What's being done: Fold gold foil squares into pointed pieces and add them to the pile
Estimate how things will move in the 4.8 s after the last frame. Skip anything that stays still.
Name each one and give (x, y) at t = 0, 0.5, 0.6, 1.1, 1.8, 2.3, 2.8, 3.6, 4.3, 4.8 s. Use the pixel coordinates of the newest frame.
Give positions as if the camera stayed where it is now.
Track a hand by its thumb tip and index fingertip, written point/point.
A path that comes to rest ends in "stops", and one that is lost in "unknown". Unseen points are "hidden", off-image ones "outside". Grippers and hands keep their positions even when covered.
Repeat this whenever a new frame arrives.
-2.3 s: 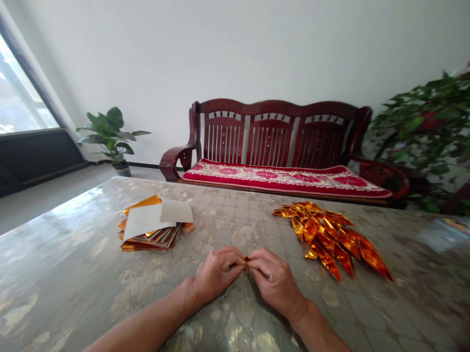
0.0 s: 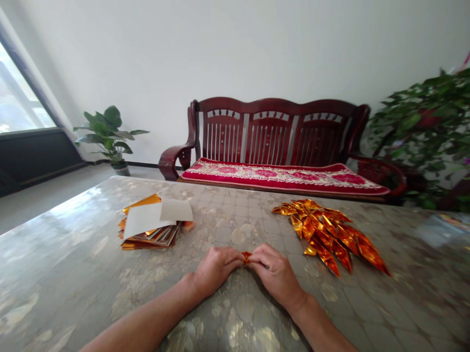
left hand: (244, 261)/(247, 266) (244, 259)/(246, 264) (244, 260)/(247, 265) (245, 260)/(247, 265) (245, 261)/(247, 268) (245, 264)/(247, 271) (243, 262)/(251, 263) (233, 257)/(241, 262) (233, 254)/(240, 260) (233, 253)/(241, 256)

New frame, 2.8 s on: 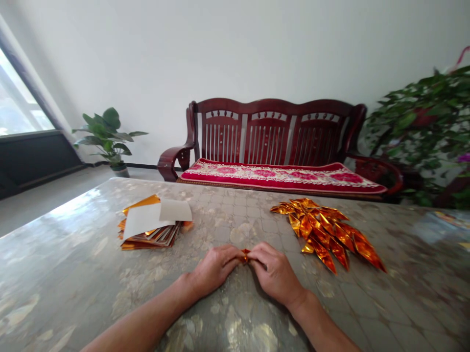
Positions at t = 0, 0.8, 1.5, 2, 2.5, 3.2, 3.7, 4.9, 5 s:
left hand: (241, 261)/(249, 262) (231, 256)/(240, 261) (232, 253)/(238, 259) (231, 252)/(239, 255) (231, 253)/(239, 257) (234, 248)/(242, 249) (235, 252)/(247, 251) (232, 249)/(236, 250) (232, 249)/(237, 250)
right hand: (254, 258)/(244, 259) (255, 259)/(248, 263) (253, 258)/(246, 262) (256, 252)/(245, 254) (257, 253)/(247, 254) (256, 251)/(244, 250) stops

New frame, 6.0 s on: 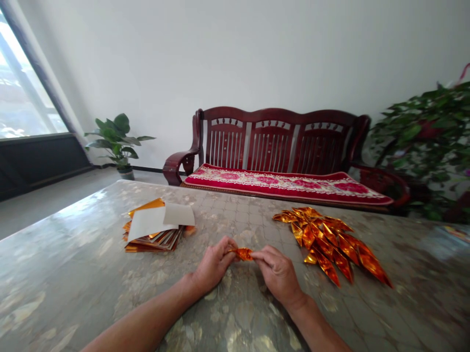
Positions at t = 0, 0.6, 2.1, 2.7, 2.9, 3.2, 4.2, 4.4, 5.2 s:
left hand: (234, 252)/(237, 252) (233, 254)/(238, 245) (232, 252)/(237, 252) (230, 256)/(239, 254) (232, 257)/(240, 258) (234, 257)/(239, 260) (238, 259)/(245, 261) stops
right hand: (257, 257)/(248, 256) (260, 259)/(250, 245) (258, 256)/(253, 243) (257, 256)/(253, 257) (257, 257)/(251, 256) (255, 261)/(248, 257) (255, 262)/(246, 261) stops

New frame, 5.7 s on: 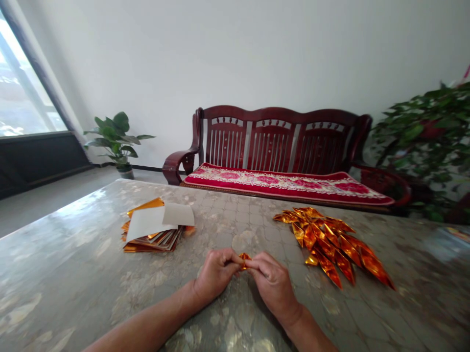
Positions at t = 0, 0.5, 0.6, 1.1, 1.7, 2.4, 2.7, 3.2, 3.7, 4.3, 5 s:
folded gold foil piece: (244, 261) (245, 255) (245, 256) (245, 255) (244, 253) (246, 252) (245, 254) (251, 246) (309, 234) (364, 235) (319, 219)
left hand: (239, 264)/(243, 269) (235, 257)/(241, 261) (235, 256)/(241, 261) (238, 257)/(243, 262) (235, 254)/(239, 257) (231, 254)/(237, 240) (231, 254)/(237, 242) (228, 253)/(230, 229) (229, 250)/(231, 232) (230, 252)/(235, 243) (232, 253)/(237, 252)
right hand: (251, 264)/(243, 266) (256, 260)/(247, 259) (256, 261)/(245, 259) (255, 261)/(245, 259) (259, 260)/(247, 256) (263, 256)/(259, 257) (260, 258)/(257, 262) (269, 252)/(263, 255) (315, 234)/(311, 234) (385, 249)/(379, 247) (333, 224)/(329, 221)

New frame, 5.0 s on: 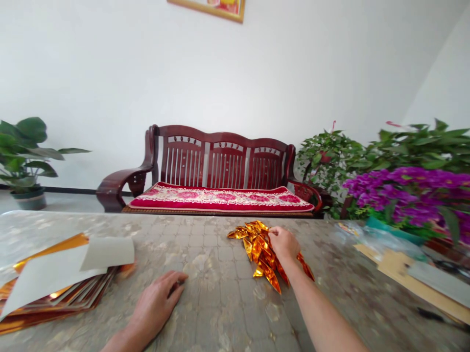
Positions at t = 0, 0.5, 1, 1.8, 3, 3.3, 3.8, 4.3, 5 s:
white-backed gold foil square: (108, 253) (108, 253) (108, 253) (108, 253) (108, 253) (108, 253) (113, 252) (172, 271) (194, 282)
left hand: (180, 286)/(187, 283) (180, 286)/(188, 285) (182, 286)/(188, 286) (182, 286)/(188, 287) (180, 293)/(185, 295) (143, 271)/(155, 262) (118, 260)/(122, 253) (172, 284)/(181, 274) (182, 298)/(194, 280)
right hand: (273, 233)/(270, 231) (272, 236)/(270, 235) (274, 239)/(269, 237) (273, 240)/(269, 237) (223, 282)/(214, 282) (222, 282)/(215, 282) (221, 282)/(214, 283) (218, 287)/(208, 273) (207, 292)/(199, 294)

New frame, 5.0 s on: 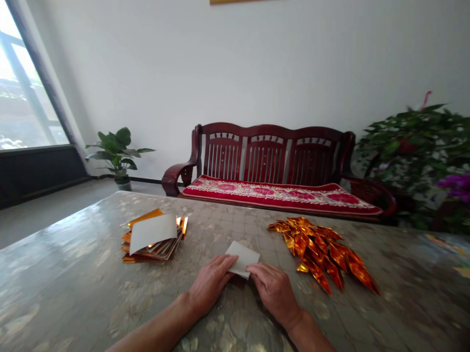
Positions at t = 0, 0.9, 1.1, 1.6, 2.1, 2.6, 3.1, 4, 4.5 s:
white-backed gold foil square: (242, 259) (224, 241) (205, 219) (147, 224) (150, 228) stops
white-backed gold foil square: (245, 275) (258, 255) (252, 256) (253, 253) (249, 257) (252, 274) (245, 273) (243, 260) (244, 261)
left hand: (231, 271)/(239, 259) (208, 250)/(222, 242) (191, 234)/(204, 222) (153, 231)/(155, 230) (194, 249)/(204, 231) (230, 271)/(240, 266) (230, 271)/(229, 274) (233, 275)/(234, 279) (234, 277)/(229, 286)
right hand: (253, 272)/(245, 272) (263, 257)/(264, 263) (263, 258)/(264, 263) (266, 256)/(262, 261) (270, 257)/(265, 258) (270, 262)/(266, 263) (242, 298)/(240, 271) (255, 279)/(253, 282) (258, 278)/(257, 282)

